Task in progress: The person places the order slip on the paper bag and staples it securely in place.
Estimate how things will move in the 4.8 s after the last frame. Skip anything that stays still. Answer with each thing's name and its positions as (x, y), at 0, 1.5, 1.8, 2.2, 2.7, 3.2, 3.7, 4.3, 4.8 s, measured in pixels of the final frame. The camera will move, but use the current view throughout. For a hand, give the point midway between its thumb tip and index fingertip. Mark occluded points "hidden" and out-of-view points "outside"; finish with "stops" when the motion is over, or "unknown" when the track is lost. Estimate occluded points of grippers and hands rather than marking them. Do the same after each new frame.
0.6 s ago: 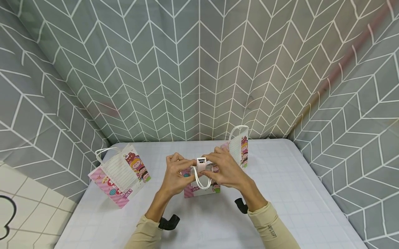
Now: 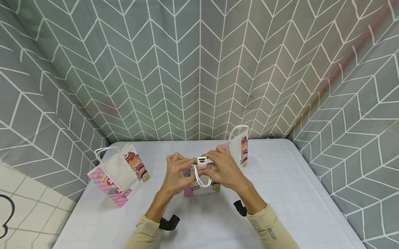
pink cartoon paper bag with order slip: (202, 181) (202, 178) (202, 178) (202, 178) (202, 177) (202, 177) (200, 177) (194, 174) (192, 172)
small pink and white stapler: (202, 163) (201, 159) (202, 158) (204, 154) (207, 152) (211, 150) (216, 148) (221, 151) (228, 153)
left hand: (199, 169) (192, 162) (192, 164) (191, 166) (190, 166) (188, 167) (186, 168) (179, 165) (176, 165)
right hand: (198, 168) (197, 163) (197, 163) (199, 158) (202, 156) (205, 154) (212, 151) (217, 153) (224, 155)

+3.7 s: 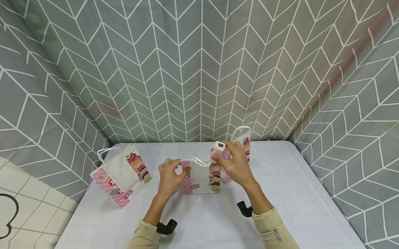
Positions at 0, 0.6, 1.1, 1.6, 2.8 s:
pink cartoon paper bag with order slip: (201, 178) (195, 175) (193, 173) (192, 172) (188, 168)
small pink and white stapler: (217, 149) (222, 152) (229, 154) (239, 158) (252, 172)
left hand: (187, 169) (180, 166) (177, 166) (175, 165) (172, 162)
right hand: (213, 152) (218, 154) (225, 156) (237, 158) (250, 172)

